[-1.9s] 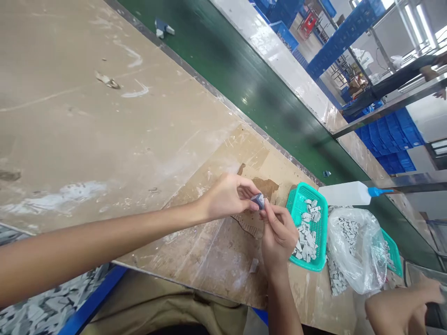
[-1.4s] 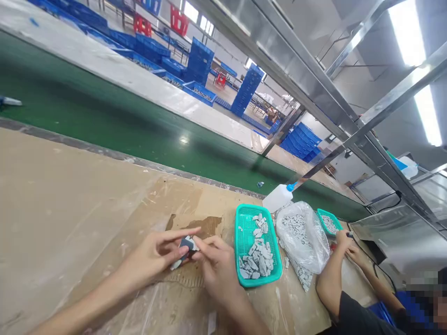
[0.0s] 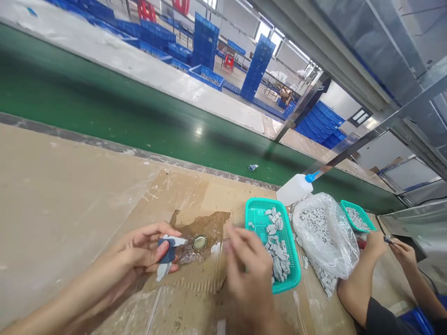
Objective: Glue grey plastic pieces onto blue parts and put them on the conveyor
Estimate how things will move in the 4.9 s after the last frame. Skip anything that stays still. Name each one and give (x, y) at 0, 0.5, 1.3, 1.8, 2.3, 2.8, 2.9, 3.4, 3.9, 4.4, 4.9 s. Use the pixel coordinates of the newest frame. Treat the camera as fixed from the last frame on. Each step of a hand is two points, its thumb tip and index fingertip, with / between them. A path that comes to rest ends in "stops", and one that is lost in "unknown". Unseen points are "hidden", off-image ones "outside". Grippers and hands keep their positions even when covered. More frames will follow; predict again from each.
blue plastic part: (167, 251) (191, 155) (151, 132) stops
blue plastic part: (253, 167) (253, 167) (241, 164) (226, 178) (183, 220) (155, 230) (153, 229) (129, 234) (133, 237) (131, 241) (137, 231)
small grey plastic piece: (178, 241) (232, 170) (224, 150) (224, 150) (224, 150) hidden hidden hidden hidden hidden hidden
small grey plastic piece: hidden hidden hidden (263, 231) (239, 247) (231, 235) (225, 237) (197, 245) (193, 246) (191, 246) (195, 241)
left hand: (175, 254)/(175, 238) (213, 167)/(205, 158) (240, 162)/(234, 160) unknown
right hand: (229, 249)/(222, 227) (251, 256)/(247, 244) (253, 268)/(247, 259) (261, 238)/(257, 223) (229, 261)/(227, 237) (231, 240)/(227, 232) (226, 244)/(223, 233) (202, 255)/(201, 243) (199, 257)/(195, 243) (200, 256)/(195, 240) (203, 253)/(194, 241)

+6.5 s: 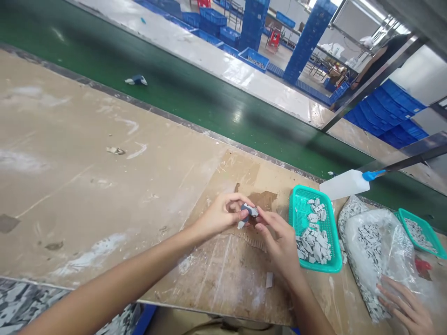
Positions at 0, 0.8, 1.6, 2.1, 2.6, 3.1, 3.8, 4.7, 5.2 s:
blue plastic part: (247, 211) (231, 211) (235, 131) (216, 122) stops
blue plastic part: hidden (336, 171) (336, 171) (336, 171) (325, 160) (295, 196) (232, 198) (218, 200) (229, 206)
small grey plastic piece: (253, 210) (238, 206) (239, 132) (221, 123) stops
small grey plastic piece: hidden hidden hidden (317, 218) (338, 218) (319, 222) (266, 211) (254, 212) (259, 210)
left hand: (257, 215)/(253, 210) (252, 222)/(251, 210) (262, 139)/(256, 135) (294, 155)/(295, 147) (307, 155)/(307, 152) (267, 183)/(273, 180) (243, 193)/(243, 183) (242, 193)/(243, 185) (246, 208)/(247, 199)
right hand: (259, 226)/(255, 208) (278, 223)/(266, 210) (300, 232)/(290, 234) (319, 217)/(313, 218) (345, 217)/(334, 210) (329, 224)/(312, 213) (267, 215)/(265, 208) (257, 218)/(257, 211) (264, 217)/(261, 208)

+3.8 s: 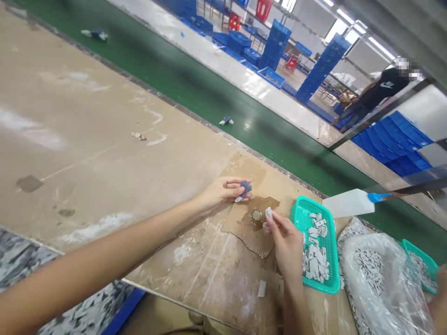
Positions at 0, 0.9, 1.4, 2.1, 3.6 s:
blue plastic part: (244, 189) (228, 191) (237, 200) (248, 215) (255, 200)
small grey plastic piece: (268, 214) (256, 214) (262, 211) (258, 215) (242, 189)
left hand: (250, 191)/(250, 183) (248, 192)/(250, 184) (250, 207)/(252, 199) (255, 226)/(256, 215) (240, 198)/(241, 187)
right hand: (269, 218)/(267, 211) (259, 220)/(259, 213) (266, 219)/(265, 209) (264, 225)/(260, 213) (330, 224)/(345, 214)

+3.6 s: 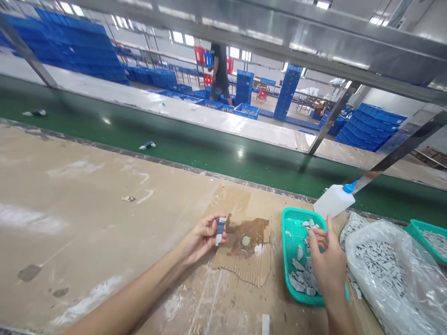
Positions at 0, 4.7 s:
blue plastic part: (221, 228) (156, 175)
small grey plastic piece: (223, 220) (159, 174)
right hand: (313, 228)/(328, 213) (295, 232)/(295, 226)

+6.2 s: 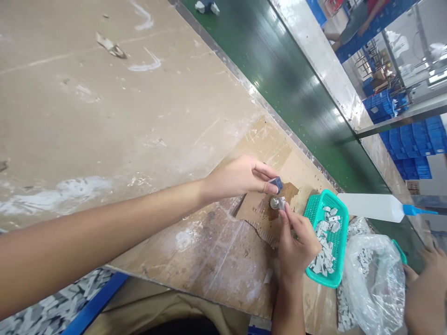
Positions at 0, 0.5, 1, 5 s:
blue plastic part: (275, 185) (275, 208) (274, 206) hidden
small grey plastic piece: (282, 203) (287, 216) (281, 208) hidden
left hand: (282, 194)/(281, 184) (283, 225)/(287, 209) (283, 218)/(289, 213) unknown
right hand: (284, 215)/(284, 205) (293, 224)/(296, 214) (288, 222)/(288, 209) (355, 233)/(340, 224)

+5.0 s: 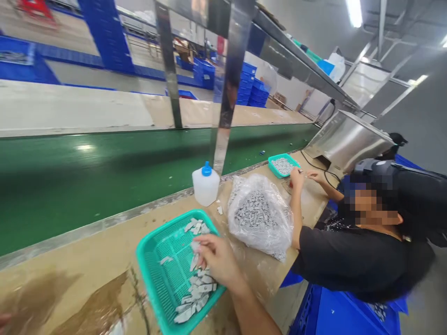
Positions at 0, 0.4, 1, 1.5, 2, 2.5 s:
small grey plastic piece: (196, 247) (188, 255) (129, 327) outside outside outside
right hand: (190, 247)/(188, 244) (190, 255)/(193, 241) outside/(123, 324) outside outside outside

